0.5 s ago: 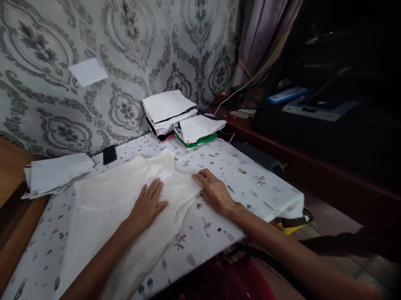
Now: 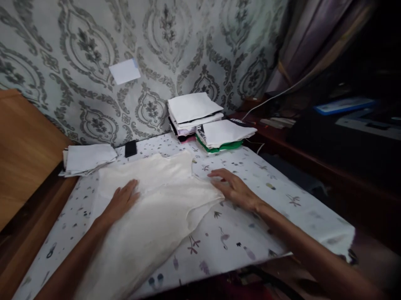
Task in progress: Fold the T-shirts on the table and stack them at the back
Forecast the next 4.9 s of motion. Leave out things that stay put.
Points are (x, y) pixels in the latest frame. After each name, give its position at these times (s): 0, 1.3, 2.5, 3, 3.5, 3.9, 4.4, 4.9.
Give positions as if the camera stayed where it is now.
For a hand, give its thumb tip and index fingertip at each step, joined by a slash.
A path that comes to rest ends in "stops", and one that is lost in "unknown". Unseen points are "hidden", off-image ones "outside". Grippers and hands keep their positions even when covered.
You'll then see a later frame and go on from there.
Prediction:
cream sleeveless shirt: (147, 212) (151, 209) (151, 201) (144, 198) (138, 204) (137, 210) (143, 207) (142, 212)
left hand: (137, 193)/(136, 181) (108, 173)/(106, 175) (143, 160)/(141, 157) (158, 194)/(160, 179) (154, 209)/(156, 191) (197, 290)/(204, 245) (161, 253)/(168, 246) (113, 260)/(115, 266)
right hand: (211, 180)/(207, 176) (184, 155)/(182, 154) (184, 151)/(188, 153) (196, 163)/(202, 172) (210, 186)/(216, 184) (212, 182)/(216, 185) (184, 223)/(180, 219) (181, 245)/(195, 252)

